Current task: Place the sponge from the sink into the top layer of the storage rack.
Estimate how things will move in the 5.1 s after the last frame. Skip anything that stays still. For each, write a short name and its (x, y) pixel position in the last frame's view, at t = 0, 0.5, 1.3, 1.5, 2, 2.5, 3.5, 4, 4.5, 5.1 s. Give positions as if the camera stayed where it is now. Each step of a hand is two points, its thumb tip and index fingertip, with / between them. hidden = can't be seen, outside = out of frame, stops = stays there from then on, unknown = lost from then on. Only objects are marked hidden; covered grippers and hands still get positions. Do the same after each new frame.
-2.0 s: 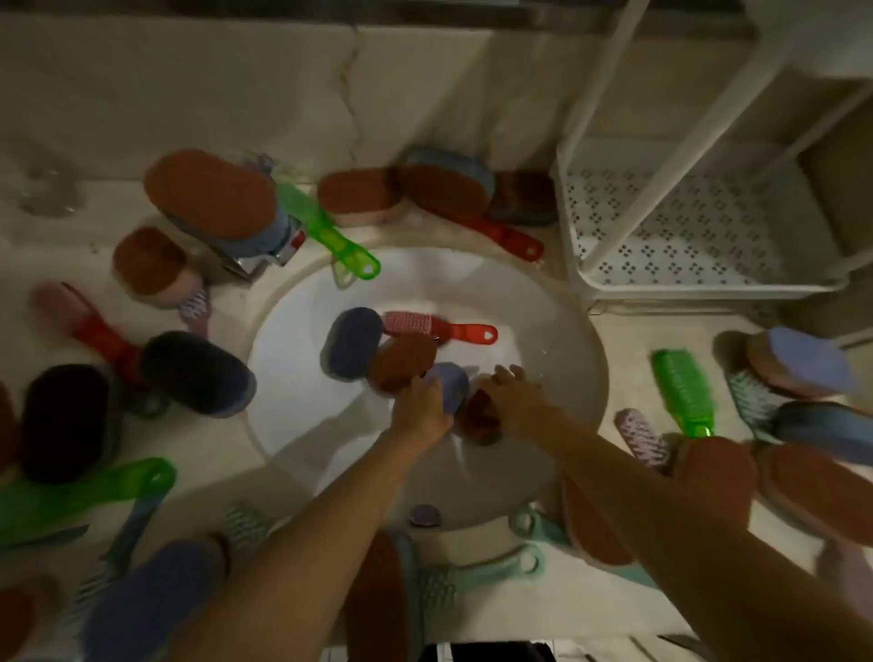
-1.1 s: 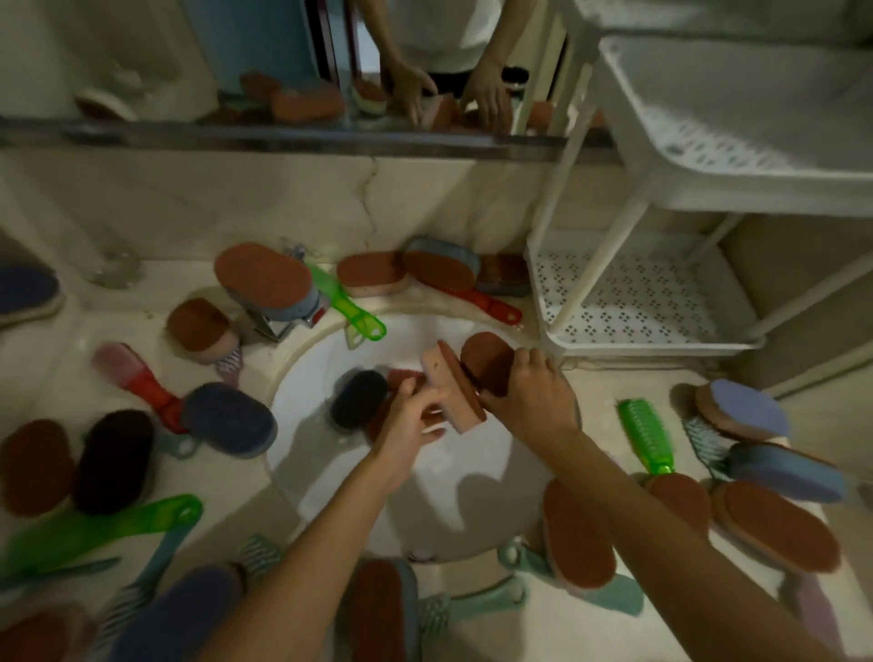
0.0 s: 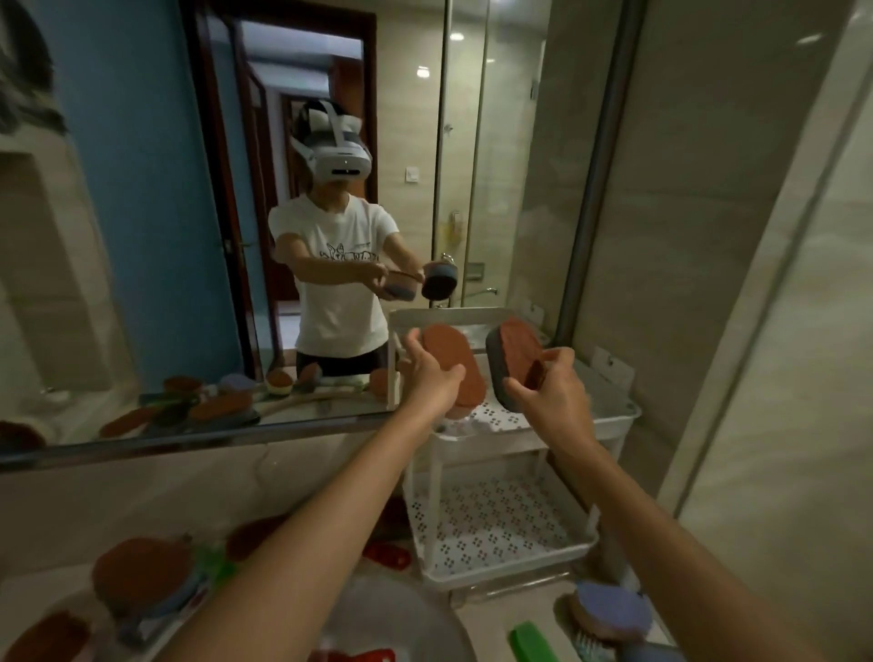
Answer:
pink sponge with brown and purple faces: (453, 369) (477, 408) (443, 382) (443, 379) (442, 379) (450, 390) stops
blue sponge with brown top: (516, 362) (525, 381) (517, 391) (516, 383) (482, 379) (491, 384) stops
blue sponge with brown and navy faces: hidden hidden hidden hidden hidden hidden outside outside (312, 607) (344, 400)
dark blue sponge with brown top: hidden hidden hidden hidden hidden hidden outside outside (354, 579) (402, 389)
left hand: (460, 361)/(419, 323) (490, 387)/(474, 356) (468, 399)/(465, 365) (465, 396)/(463, 363) (469, 394)/(456, 365) (391, 355)/(394, 339) outside outside (292, 588)/(287, 599) (350, 381)/(346, 376)
right hand: (502, 376)/(537, 362) (516, 391)/(541, 377) (519, 407)/(534, 392) (511, 397)/(525, 368) (480, 406)/(479, 369) (452, 374)/(442, 361) outside outside (339, 605)/(371, 544) (385, 412)/(414, 378)

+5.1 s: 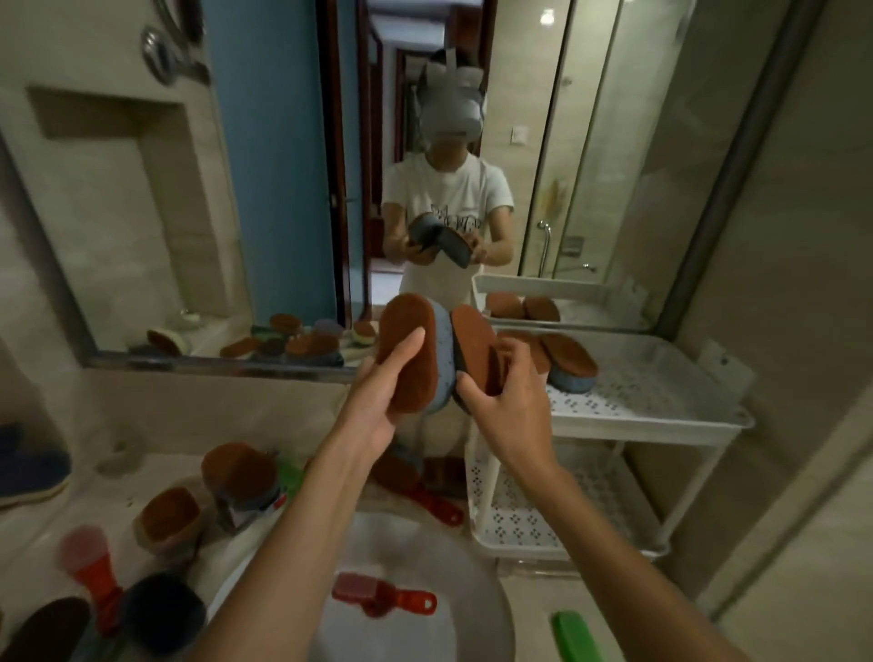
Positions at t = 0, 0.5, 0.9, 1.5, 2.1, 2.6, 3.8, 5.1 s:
blue sponge with brown and navy faces: (416, 352) (539, 308) (534, 328) (586, 323) (652, 351) (643, 354) (662, 363) (662, 363)
dark blue sponge with brown top: (475, 351) (622, 331) (600, 352) (604, 354) stops
oval sponge with brown top: outside outside outside outside outside outside outside (629, 406)
oval sponge with brown top: hidden hidden hidden hidden hidden hidden outside (691, 432)
left hand: (424, 334)/(421, 330) (540, 282)/(533, 299) (533, 307)/(526, 320) (591, 308)/(595, 311) (632, 380)/(624, 348) (625, 381)/(614, 349) (506, 621)/(509, 624) (648, 435)/(605, 355)
right hand: (454, 370)/(488, 342) (611, 332)/(634, 320) (592, 358)/(612, 338) (600, 356)/(612, 322) (652, 355)/(658, 331) (643, 377)/(641, 341) outside/(581, 641) (682, 465)/(718, 408)

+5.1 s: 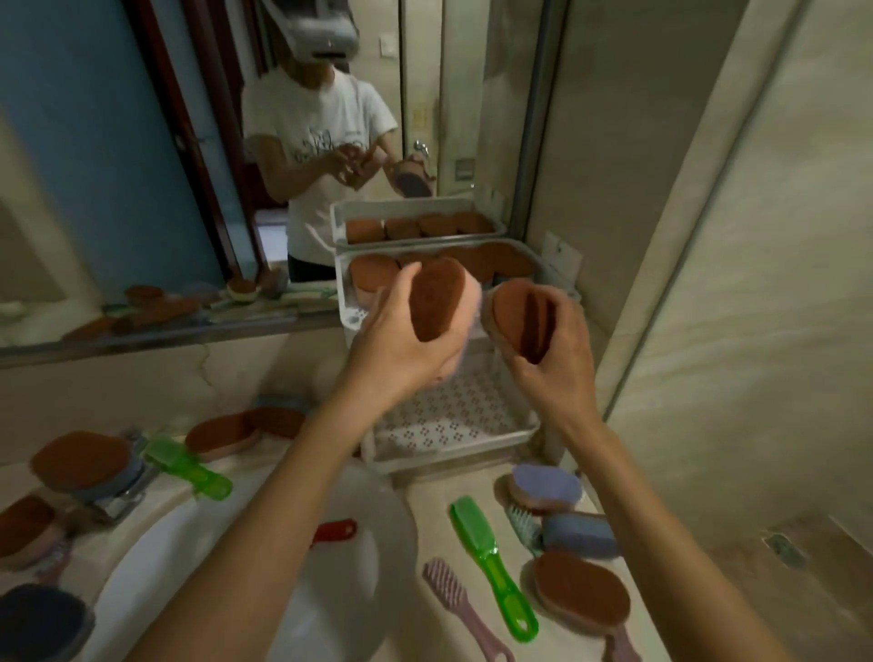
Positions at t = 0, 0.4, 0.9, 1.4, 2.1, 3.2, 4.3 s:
oval sponge with brown top: (442, 303) (435, 280) (433, 309) (434, 307) (417, 309) stops
oval sponge with brown top: (521, 319) (507, 265) (498, 275) (506, 299) (514, 295) stops
pink sponge with brown top: (580, 591) (580, 591) (580, 591) (580, 591) (580, 591) (506, 556) (447, 466)
blue sponge with brown top: (582, 535) (582, 535) (582, 535) (582, 535) (582, 535) (582, 535) (491, 426)
left hand: (462, 327)/(424, 259) (437, 295)/(441, 235) (437, 325)/(446, 297) (439, 327)/(438, 299) (425, 343)/(430, 329) (504, 559)/(489, 555) (420, 412)/(450, 422)
right hand: (507, 349)/(532, 292) (501, 293)/(522, 228) (487, 289)/(478, 239) (507, 315)/(470, 288) (511, 382)/(493, 353) (518, 599)/(527, 556) (502, 456)/(508, 422)

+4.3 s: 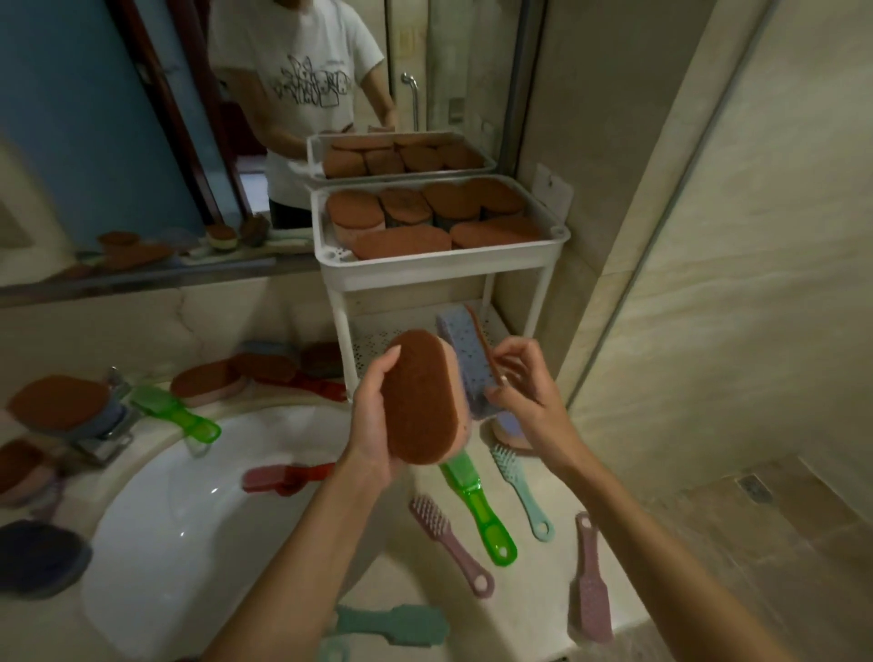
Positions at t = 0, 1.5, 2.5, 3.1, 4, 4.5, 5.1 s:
pink sponge with brown top: (424, 397) (356, 190) (358, 196) (359, 198) (351, 195) stops
blue sponge with brown top: (471, 359) (410, 169) (398, 170) (398, 181) (405, 188) stops
pink sponge with brown and purple faces: (511, 433) (511, 433) (511, 433) (511, 433) (511, 433) (531, 427) (504, 410)
left hand: (399, 348)/(431, 358) (348, 160)/(338, 171) (348, 171)/(335, 161) (345, 169)/(332, 161) (371, 179)/(386, 177) (436, 456)/(445, 462) (424, 462)/(438, 463)
right hand: (482, 390)/(490, 356) (405, 192)/(423, 163) (388, 190)/(392, 158) (388, 212)/(387, 170) (438, 241)/(433, 225) (514, 456)/(518, 416) (501, 431)/(515, 413)

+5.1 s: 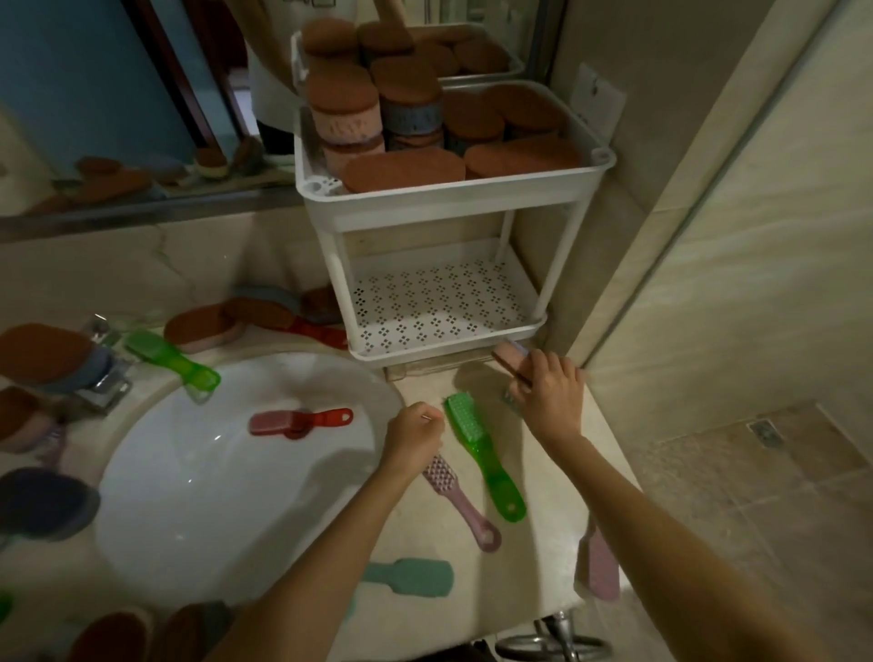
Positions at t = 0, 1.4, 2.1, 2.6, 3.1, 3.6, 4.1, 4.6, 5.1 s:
pink sponge with brown and purple faces: (518, 362) (258, 566) (297, 430) (378, 155) (500, 33) (474, 73) (473, 75) (480, 8) (480, 8)
blue sponge with brown top: (191, 633) outside (219, 492) (305, 153) (384, 9) (389, 32) (399, 39) (455, 28) (534, 77)
left hand: (432, 419)/(446, 420) (234, 618)/(180, 619) (234, 443)/(222, 446) (293, 83)/(285, 99) outside outside/(388, 14) outside/(397, 12) outside (430, 37)/(413, 29)
right hand: (515, 387)/(531, 368) (249, 551)/(270, 510) (302, 406)/(328, 372) (396, 134)/(434, 124) (521, 13)/(532, 18) (488, 48)/(485, 60) (482, 64)/(477, 88) (456, 43)/outside (529, 82)/(539, 45)

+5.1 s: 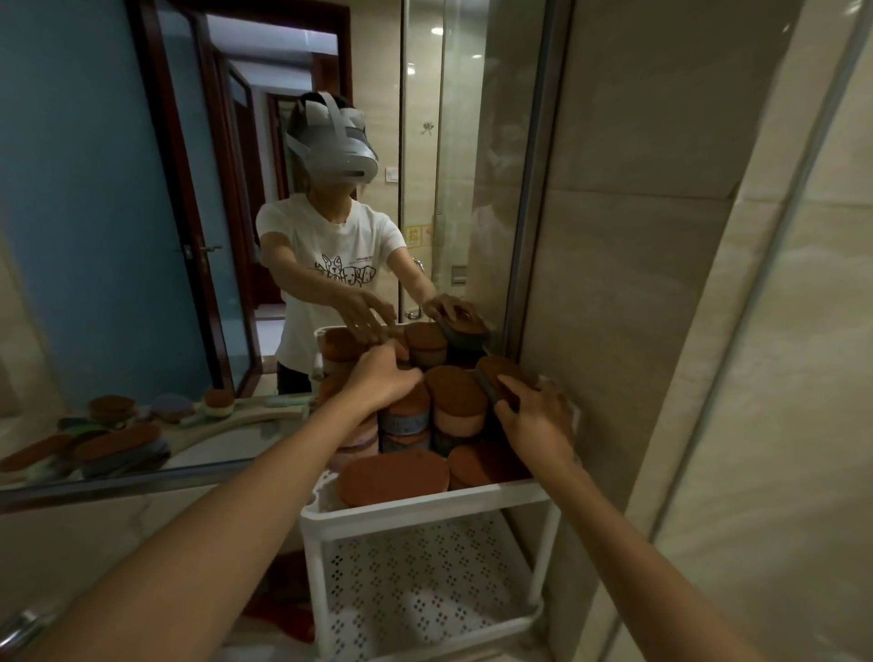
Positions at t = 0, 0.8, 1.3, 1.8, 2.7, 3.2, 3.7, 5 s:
left hand: (420, 365)/(408, 355) (438, 392)/(392, 358) (428, 374)/(412, 369) (426, 385)/(403, 374) (338, 362)/(359, 361) outside outside outside
right hand: (499, 397)/(505, 368) (472, 409)/(464, 368) (420, 441)/(434, 377) (417, 439)/(427, 376) (401, 420)/(390, 395) outside outside outside/(162, 581)

